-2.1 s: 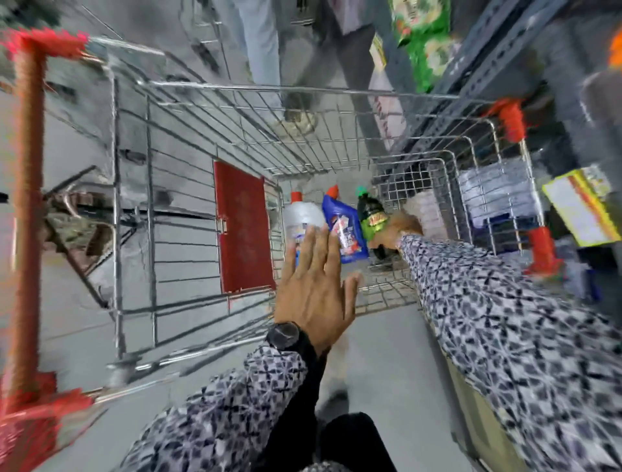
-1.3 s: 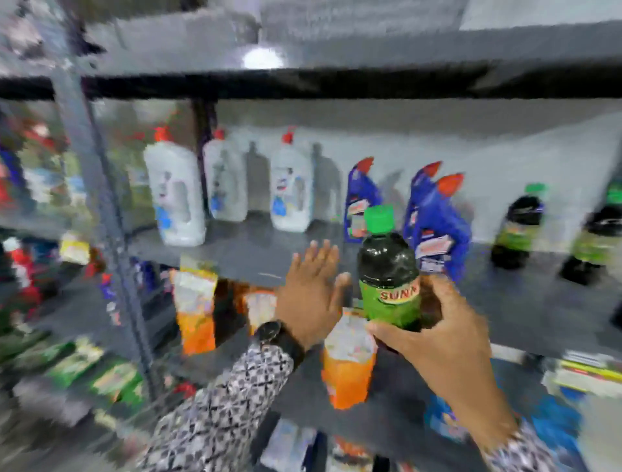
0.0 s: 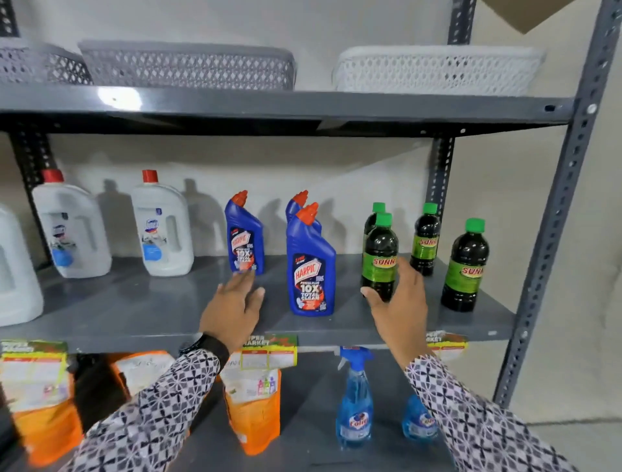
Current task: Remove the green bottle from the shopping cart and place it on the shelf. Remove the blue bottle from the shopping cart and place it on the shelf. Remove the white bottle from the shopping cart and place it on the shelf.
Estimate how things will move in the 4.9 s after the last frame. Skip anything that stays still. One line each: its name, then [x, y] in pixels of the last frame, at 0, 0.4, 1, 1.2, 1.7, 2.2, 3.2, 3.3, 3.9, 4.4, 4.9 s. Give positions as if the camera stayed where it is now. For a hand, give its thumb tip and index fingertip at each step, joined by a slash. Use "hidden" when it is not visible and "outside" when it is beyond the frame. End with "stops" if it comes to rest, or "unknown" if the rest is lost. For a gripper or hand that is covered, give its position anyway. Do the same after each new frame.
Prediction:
blue Harpic bottle: outside outside outside outside outside outside [233, 261] stops
left hand: [260, 291]/[252, 269] outside outside outside outside outside [216, 282]/[221, 262] [217, 283]/[220, 262] [104, 389]/[105, 363] outside outside
right hand: [365, 291]/[396, 262] outside/[151, 453] outside outside outside outside [239, 283]/[252, 266] [238, 285]/[250, 271] [156, 390]/[159, 354] outside outside

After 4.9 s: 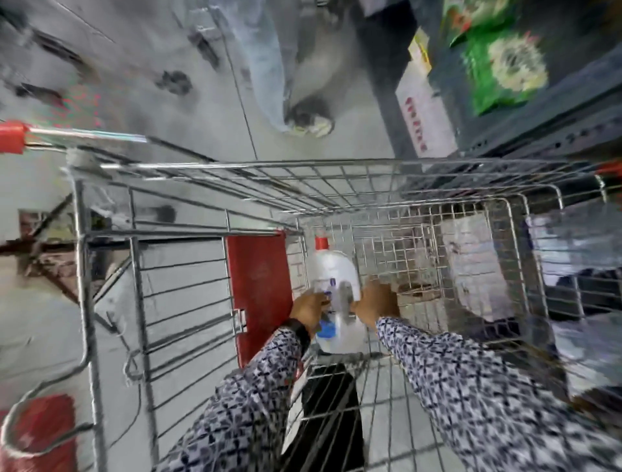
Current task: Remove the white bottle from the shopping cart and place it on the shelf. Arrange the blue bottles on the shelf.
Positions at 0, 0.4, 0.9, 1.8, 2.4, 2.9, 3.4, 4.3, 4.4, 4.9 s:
white Domex bottle: [337, 297] [368, 298] hidden hidden hidden hidden hidden hidden hidden hidden
left hand: [323, 296]/[333, 298] [339, 305]/[335, 304] unknown
right hand: [353, 304]/[363, 301] [395, 323]/[402, 323] unknown

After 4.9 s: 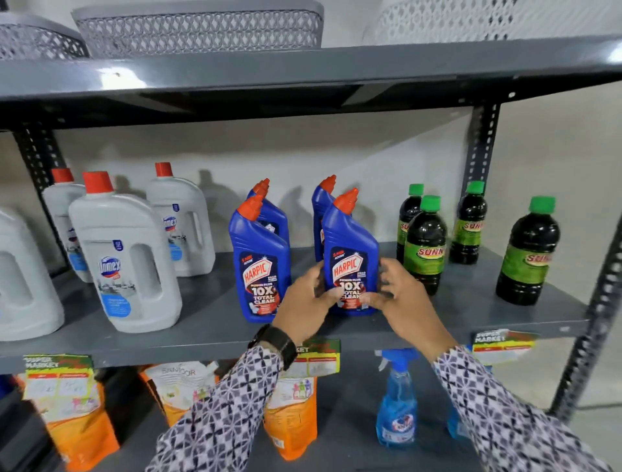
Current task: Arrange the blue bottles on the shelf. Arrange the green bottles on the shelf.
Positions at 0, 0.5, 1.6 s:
dark bottle with green cap and label: [425, 247] [425, 247] [439, 258]
left hand: [342, 290]/[336, 262] [329, 286]/[314, 258] [443, 283]/[432, 255]
right hand: [362, 298]/[370, 266] [390, 288]/[401, 253] [453, 297]/[460, 255]

